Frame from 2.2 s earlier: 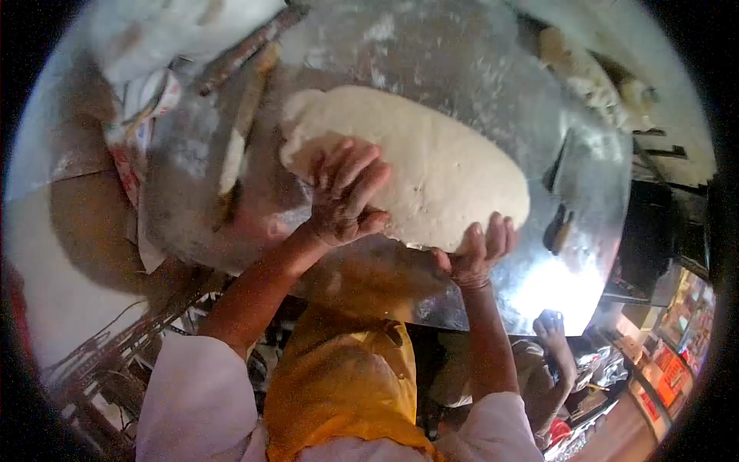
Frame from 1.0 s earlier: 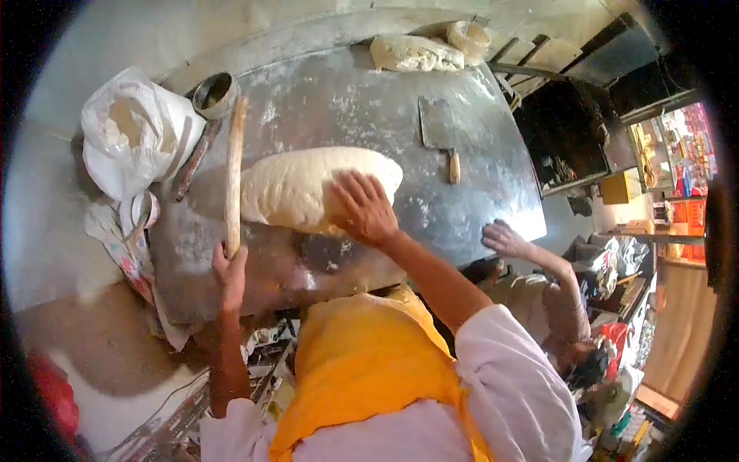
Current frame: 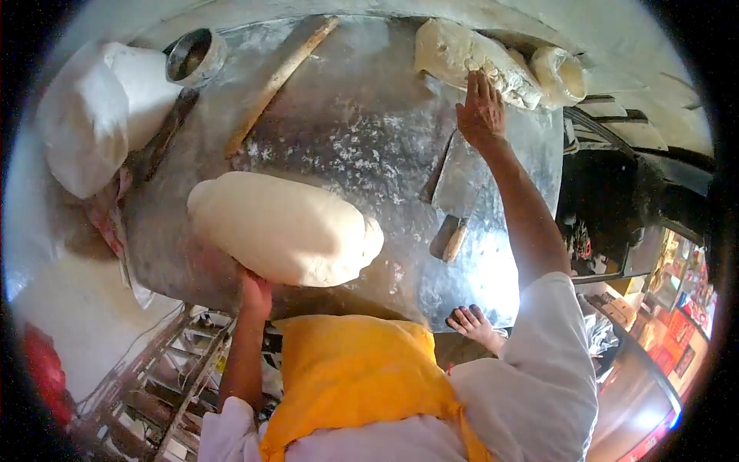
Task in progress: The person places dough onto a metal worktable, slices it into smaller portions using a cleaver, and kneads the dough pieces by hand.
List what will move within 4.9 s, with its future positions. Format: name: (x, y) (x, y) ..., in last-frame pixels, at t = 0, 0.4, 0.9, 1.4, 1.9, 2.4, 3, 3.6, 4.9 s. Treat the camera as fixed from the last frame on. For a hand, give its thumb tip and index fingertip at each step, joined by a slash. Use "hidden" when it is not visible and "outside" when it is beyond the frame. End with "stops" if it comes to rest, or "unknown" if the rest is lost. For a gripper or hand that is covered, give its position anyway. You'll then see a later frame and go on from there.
large dough loaf: (285, 229) (284, 228) (289, 231) (305, 226) (297, 231) (299, 227) (290, 229) (300, 217) (315, 215)
cleaver with wooden handle: (460, 185) (460, 185) (460, 185) (464, 180) (460, 227) (264, 260) (256, 230) (246, 190) (298, 305)
left hand: (241, 261)/(252, 250) (244, 259)/(262, 248) (247, 251)/(273, 234) (272, 275)/(261, 256) (294, 243)/(280, 194) (239, 251)/(241, 177) (233, 252)/(234, 197) (231, 252)/(221, 209) (154, 234)/(154, 200)
right hand: (461, 105)/(469, 72) (459, 98)/(471, 65) (352, 212)/(357, 206) (450, 230)/(465, 211) (440, 288)/(441, 289) (260, 315)/(272, 312) (255, 292)/(262, 284) (243, 231)/(253, 215) (295, 341)/(303, 344)

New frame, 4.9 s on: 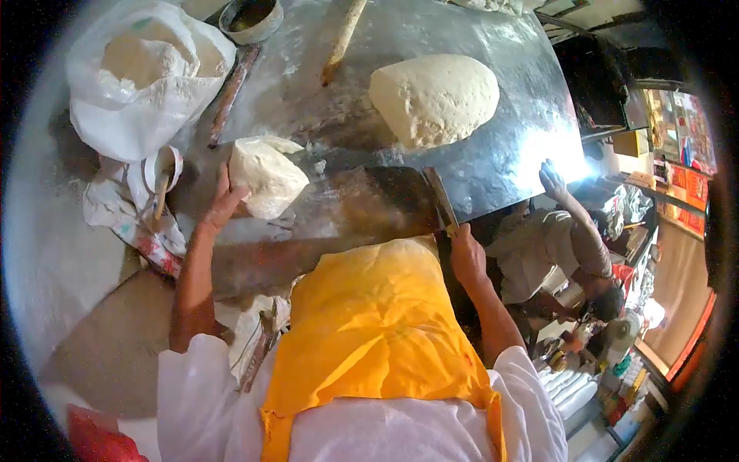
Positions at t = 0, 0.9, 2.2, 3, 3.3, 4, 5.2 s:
large dough loaf: (435, 99) (437, 96) (439, 96) (453, 86) stops
cleaver with wooden handle: (440, 200) (453, 92) (424, 92) (444, 126) (425, 92) (467, 133) (449, 180)
round dough slice: hidden hidden hidden (403, 111) (395, 115) (372, 117) (344, 102)
left hand: (247, 188)/(231, 160) (430, 109)/(419, 76) (407, 139)/(395, 113) (390, 153)/(379, 127) (376, 162)/(360, 134) (345, 111)/(323, 88) (331, 141)/(309, 97)
right hand: (453, 237)/(463, 235) (471, 139)/(481, 131) (448, 135)/(450, 124) (462, 175)/(471, 173) (435, 142)/(440, 129) (453, 184)/(458, 175) (444, 218)/(447, 215)

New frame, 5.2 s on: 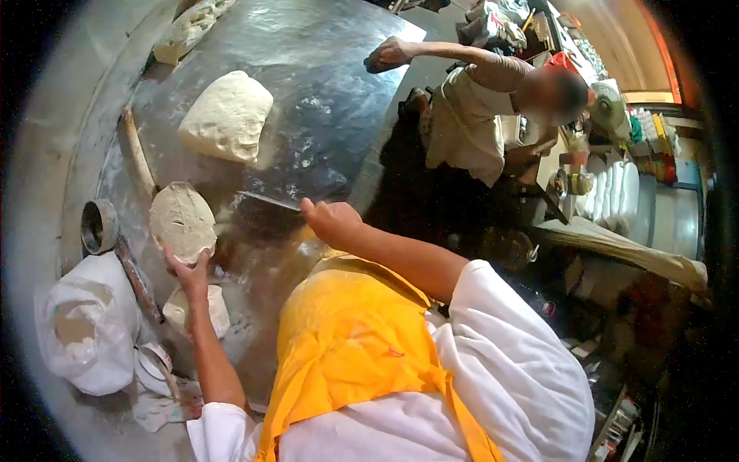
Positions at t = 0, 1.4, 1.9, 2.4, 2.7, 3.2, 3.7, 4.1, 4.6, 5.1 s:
large dough loaf: (227, 117) (227, 117) (232, 119) (225, 115) (218, 110) (224, 116) (223, 93) (218, 71) (248, 75) (248, 75)
cleaver with wooden handle: (270, 202) (295, 185) (234, 103) (216, 98) (201, 108) (245, 112) (219, 121) (225, 96) (285, 94) (341, 189)
left hand: (205, 250)/(165, 242) (213, 253)/(179, 240) (224, 124)/(197, 113) (234, 129)/(214, 119) (227, 143)/(206, 136) (227, 155)/(207, 146) (246, 196)/(229, 193) (253, 258)/(231, 240) (265, 283)/(252, 264) (302, 264)/(296, 241)
right hand: (315, 218)/(316, 213) (337, 203)/(340, 193) (259, 123)/(265, 112) (229, 105)/(231, 92) (217, 111)/(216, 102) (278, 118)/(269, 102) (249, 120)/(243, 112) (232, 80)/(230, 71) (302, 114)/(309, 111) (357, 211)/(360, 216)

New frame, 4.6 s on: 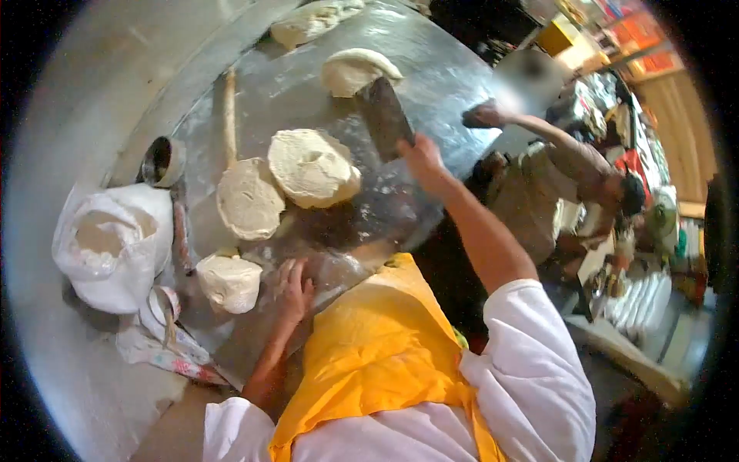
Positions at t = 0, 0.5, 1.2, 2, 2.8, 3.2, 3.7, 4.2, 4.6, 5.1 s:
cleaver with wooden handle: (386, 119) (405, 223) (439, 149) (448, 67) stops
left hand: (308, 282)/(303, 261) (349, 279)/(353, 256) (327, 187)/(296, 158) (321, 178)/(289, 154) unknown
right hand: (399, 145)/(405, 144) (416, 250)/(417, 256) (462, 193)/(461, 192) (484, 202)/(482, 195) (678, 312)/(679, 301) unknown

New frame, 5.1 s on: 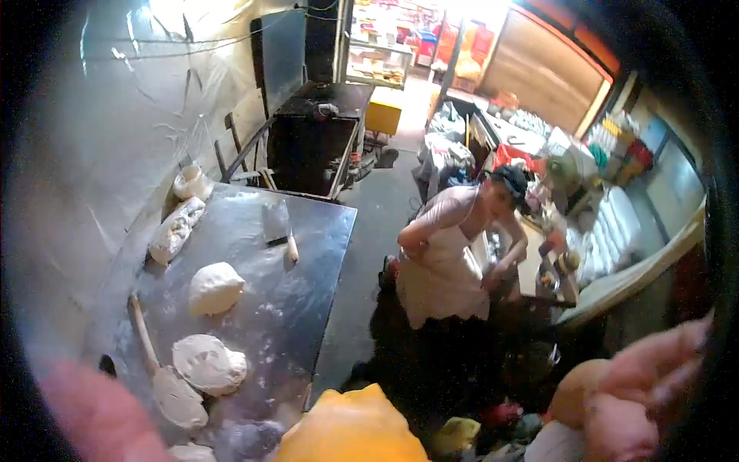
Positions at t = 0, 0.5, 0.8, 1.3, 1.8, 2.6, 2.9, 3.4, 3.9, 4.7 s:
left hand: (225, 327)/(203, 258) (205, 346)/(189, 328) (211, 359)/(189, 341) stops
right hand: (584, 326)/(613, 307) (417, 439)/(425, 437) (411, 427)/(416, 427) (407, 436)/(406, 425) (421, 460)/(404, 435) (409, 455)/(390, 431) stops

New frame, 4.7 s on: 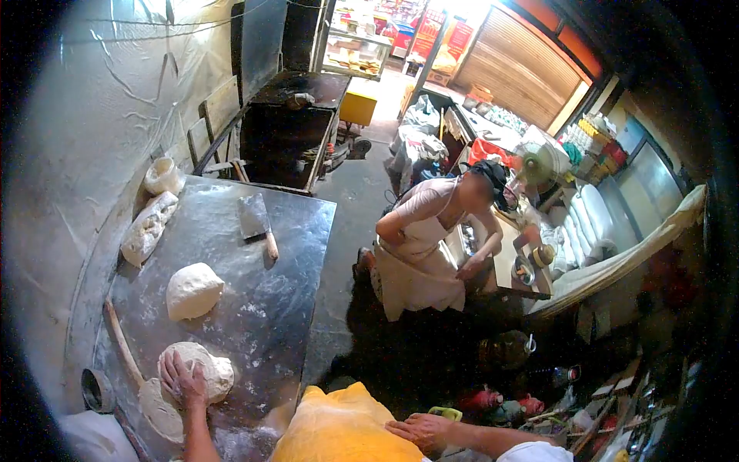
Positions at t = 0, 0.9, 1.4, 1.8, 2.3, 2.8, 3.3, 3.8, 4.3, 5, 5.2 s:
right hand: (406, 449)/(384, 426) (407, 448)/(385, 427) (407, 447)/(384, 428) (423, 454)/(395, 437) outside/(399, 451) (414, 453)/(393, 434) (411, 460)/(389, 439) (407, 455)/(385, 435) (409, 457)/(384, 433) (416, 431)/(392, 411) (422, 408)/(395, 388)

